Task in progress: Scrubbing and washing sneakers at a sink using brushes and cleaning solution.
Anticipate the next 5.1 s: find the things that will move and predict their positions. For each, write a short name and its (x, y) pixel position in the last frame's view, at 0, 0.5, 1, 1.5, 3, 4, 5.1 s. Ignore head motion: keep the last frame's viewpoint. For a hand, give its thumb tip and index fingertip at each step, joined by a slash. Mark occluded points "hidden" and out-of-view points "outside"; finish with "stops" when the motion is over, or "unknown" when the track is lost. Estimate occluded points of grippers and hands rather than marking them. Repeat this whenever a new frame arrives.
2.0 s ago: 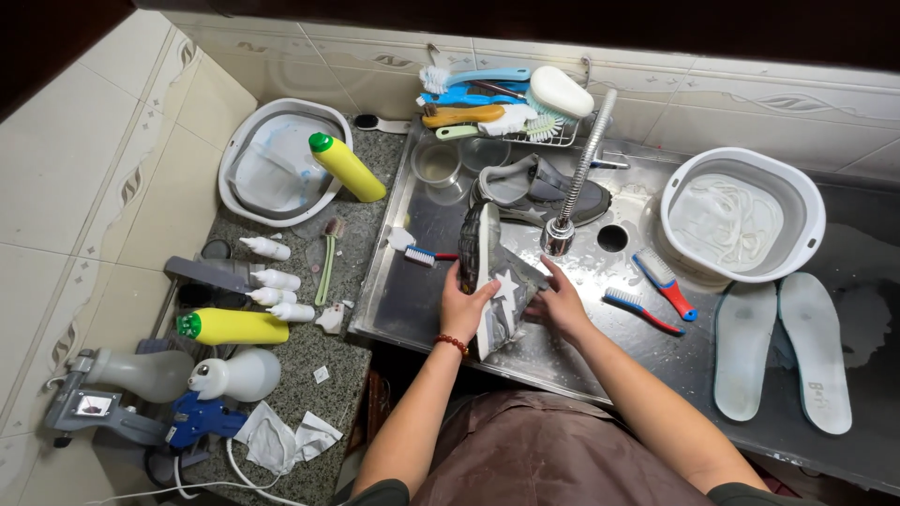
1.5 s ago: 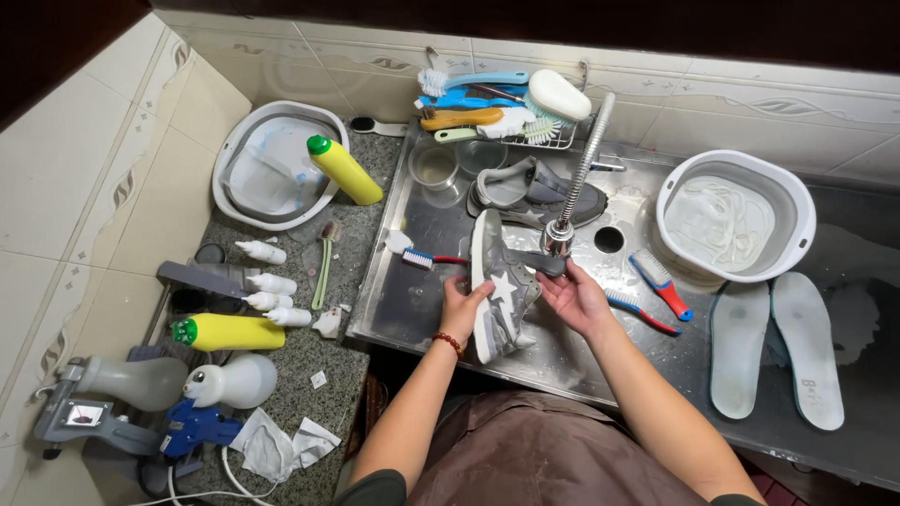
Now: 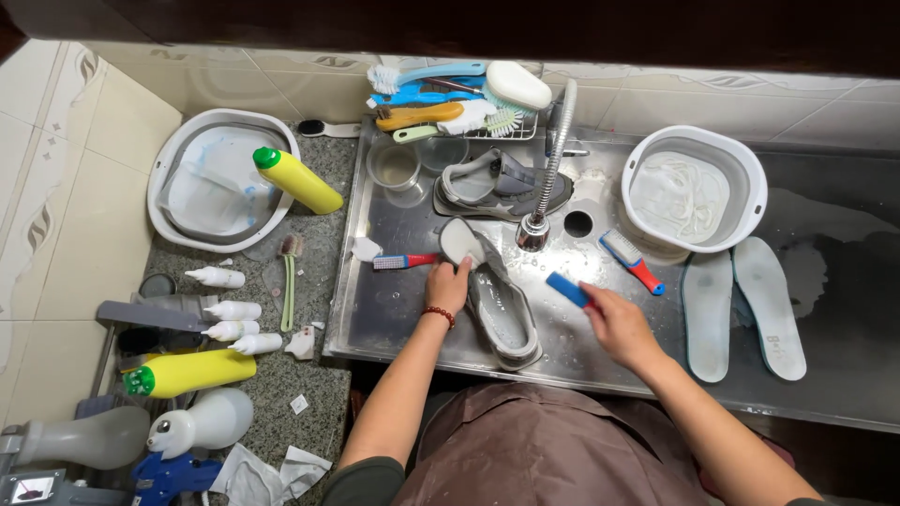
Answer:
grey sneaker with white star: (495, 298) (504, 297) (508, 306) (516, 293) (535, 289) (522, 295) (519, 288)
red and blue scrub brush: (579, 297) (491, 280) (497, 295) hidden hidden hidden hidden
left hand: (468, 259)/(457, 268) (492, 288)/(468, 272) (487, 287)/(466, 261) (483, 292)/(451, 266) (500, 327)/(483, 282) (496, 332)/(490, 276) (494, 325)/(485, 277)
right hand: (588, 311)/(583, 287) (506, 294)/(500, 279) (516, 310)/(503, 292) (511, 299)/(511, 296) (501, 303)/(505, 303) (540, 297)/(546, 296) (522, 304)/(526, 294)

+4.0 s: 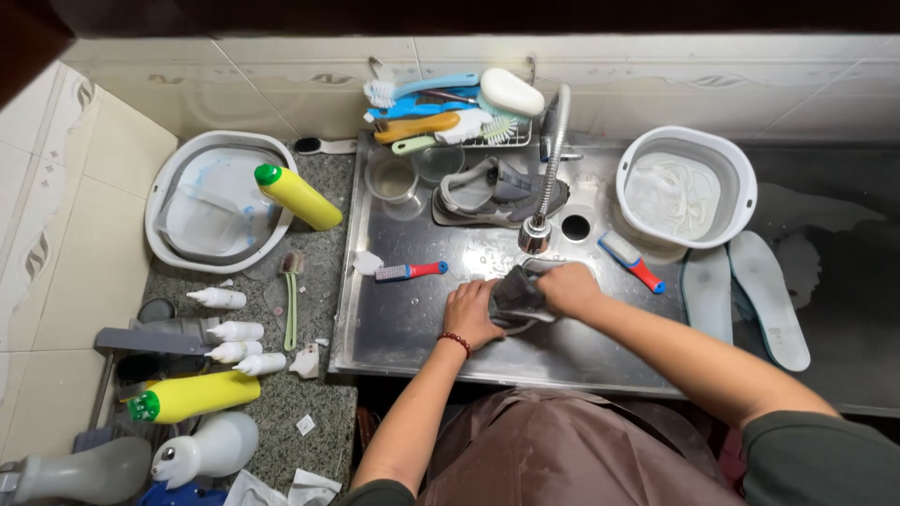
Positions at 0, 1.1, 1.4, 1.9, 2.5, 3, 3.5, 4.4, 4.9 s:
grey sneaker with white star: (527, 295) (524, 288) (534, 291) (531, 293) (534, 296) (547, 293) (557, 280) (563, 281) (553, 289)
red and blue scrub brush: hidden hidden hidden hidden (526, 330) (555, 291) (552, 253) (555, 263) (529, 268)
left hand: (504, 334)/(495, 278) (502, 327)/(490, 279) (509, 330)/(496, 276) (504, 335)/(499, 279) (508, 330)/(514, 314) (537, 344)/(545, 328) (543, 267)/(534, 225) (528, 256)/(529, 234) (519, 248)/(519, 239)
right hand: (546, 297)/(551, 296) (528, 305)/(530, 296) (529, 314)/(528, 308) (559, 293)/(557, 292) (534, 338)/(524, 324) (557, 299)/(560, 296) (560, 271)/(562, 260) (564, 275)/(565, 265) (537, 273)/(537, 264)

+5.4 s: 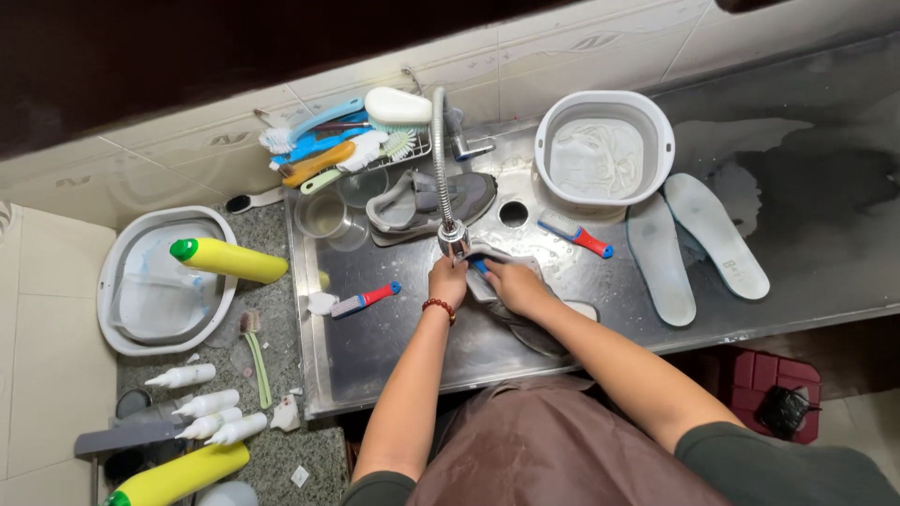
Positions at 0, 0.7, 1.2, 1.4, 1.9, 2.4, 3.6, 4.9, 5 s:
grey sneaker with white star: (520, 292) (506, 294) (492, 300) (496, 302) (478, 297) (480, 301) (442, 302) (429, 298) (426, 297)
red and blue scrub brush: (484, 268) (461, 286) (490, 316) (455, 312) (583, 276) (581, 276) (574, 273) (595, 178) (553, 248)
left hand: (465, 261)/(461, 250) (446, 260)/(461, 259) (440, 282)/(439, 272) (441, 284)/(436, 274) (422, 296)/(420, 274) (424, 296)/(428, 274) (421, 338)/(380, 286) (434, 331)/(386, 306) (437, 327)/(384, 306)
right hand: (487, 274)/(487, 261) (466, 282)/(460, 289) (491, 326)/(488, 318) (461, 318)/(458, 304) (583, 288)/(587, 270) (536, 292)/(542, 270) (524, 195)/(528, 174) (604, 186)/(604, 171) (567, 254)/(561, 238)

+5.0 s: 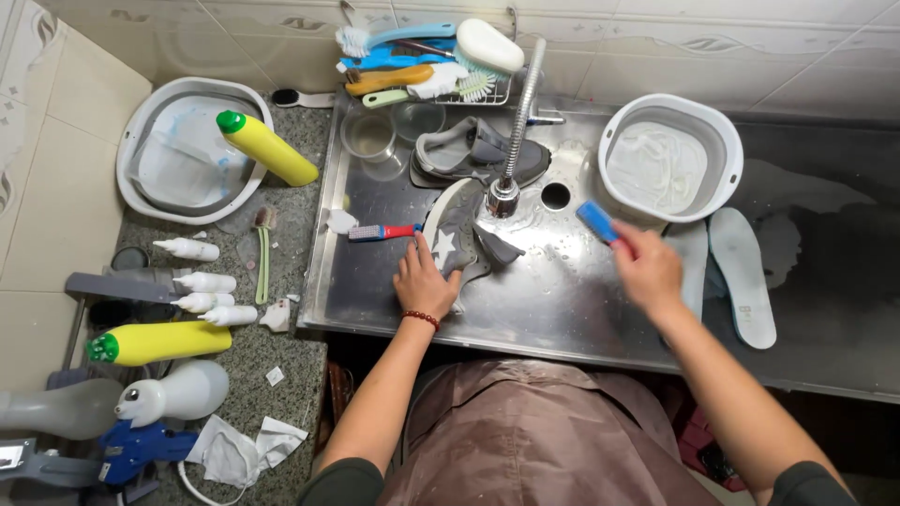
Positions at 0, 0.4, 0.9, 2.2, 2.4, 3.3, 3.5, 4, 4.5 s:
red and blue scrub brush: (607, 232) (467, 291) (468, 281) (462, 294) (461, 296) (457, 296) (457, 296) (458, 295) (473, 275)
left hand: (459, 272)/(415, 233) (463, 261)/(420, 226) (460, 264)/(419, 227) (460, 262)/(419, 227) (459, 262)/(419, 225) (455, 257)/(421, 222) (455, 257)/(422, 223) (457, 260)/(425, 225) (460, 266)/(434, 225)
right hand: (616, 243)/(615, 226) (482, 297)/(478, 285) (490, 288)/(478, 271) (491, 277)/(496, 278) (475, 299)/(468, 285) (470, 302)/(467, 291) (483, 272)/(485, 265) (471, 295)/(463, 284) (491, 285)/(485, 272)

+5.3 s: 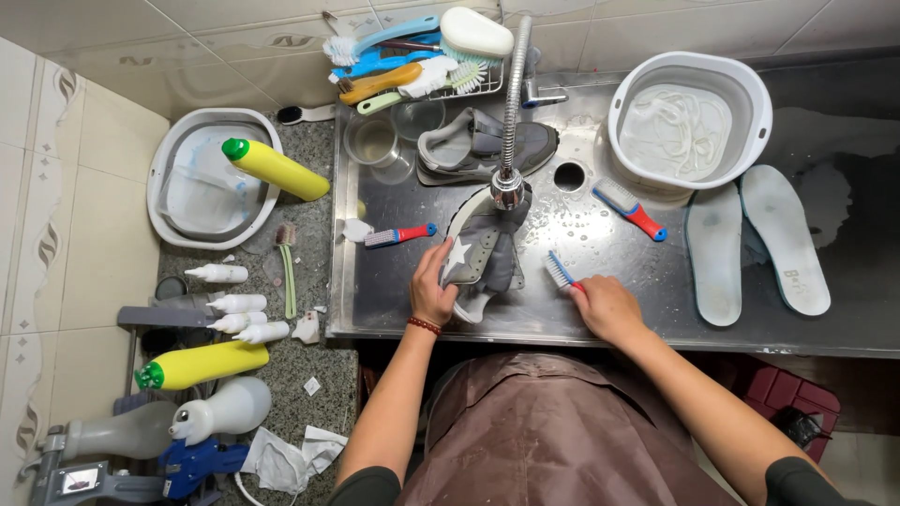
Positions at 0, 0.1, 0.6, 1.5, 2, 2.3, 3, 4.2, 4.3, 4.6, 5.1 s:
grey sneaker with white star: (485, 250) (483, 246) (490, 238) (485, 234) (483, 234) (485, 235) (464, 228) (468, 250) (468, 258) (470, 272) (475, 292)
red and blue scrub brush: (568, 278) (573, 274) (590, 268) stops
chrome faucet lever: (548, 98) (548, 98) (548, 98) (548, 98) (548, 98) (548, 98) (523, 101) (527, 89) stops
left hand: (450, 281)/(450, 238) (453, 284)/(447, 237) (481, 281)/(458, 240) (486, 281)/(452, 245) (479, 280)/(449, 245) (483, 279)/(451, 244) (468, 271)/(438, 242) (444, 272)/(430, 245) (437, 273)/(431, 249) (435, 271)/(442, 269) (450, 276)/(454, 288)
right hand: (567, 292)/(572, 290) (569, 287)/(578, 273) (492, 285)/(507, 282) (499, 279)/(496, 282) (499, 279)/(498, 274) (494, 284)/(496, 270) (533, 94)/(529, 85) (500, 204)/(497, 194) (491, 210)/(490, 203) (507, 207)/(498, 206) (503, 222)/(493, 225)

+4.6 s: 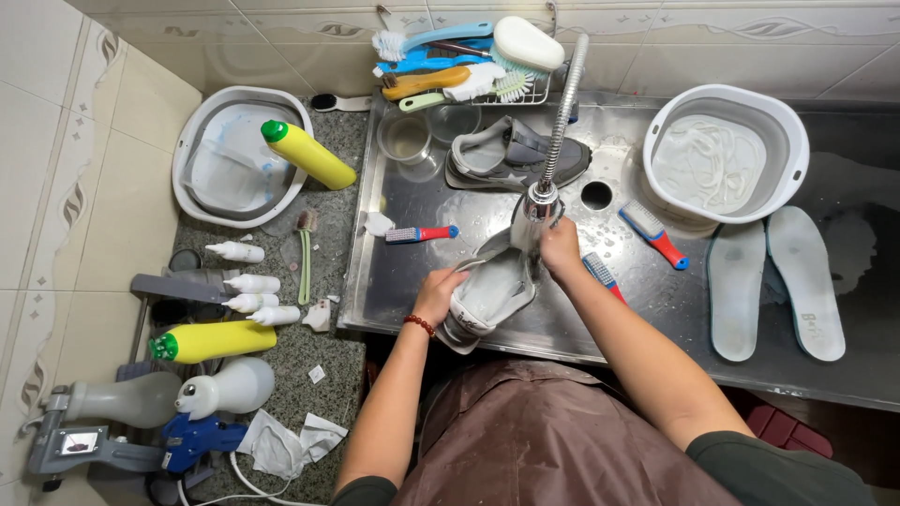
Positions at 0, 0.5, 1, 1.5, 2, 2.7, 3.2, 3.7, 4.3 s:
grey sneaker with white star: (495, 278) (497, 299) (497, 288) (502, 269) (531, 254) (535, 247) (515, 259) (505, 263) (501, 265)
left hand: (462, 273)/(467, 272) (473, 280)/(475, 292) (475, 268)/(483, 265) (526, 258)/(521, 250) (517, 228)/(526, 227) (532, 228)/(537, 232) (523, 224)/(514, 205) (532, 211)/(531, 213) (538, 221)/(533, 222)
right hand: (539, 218)/(530, 216) (533, 233)/(523, 234) (543, 233)/(532, 232) (545, 225)/(538, 215) (571, 257)/(575, 232) (549, 261)/(558, 231) (541, 235)/(540, 231) (545, 223)/(539, 229) (547, 231)/(549, 229)

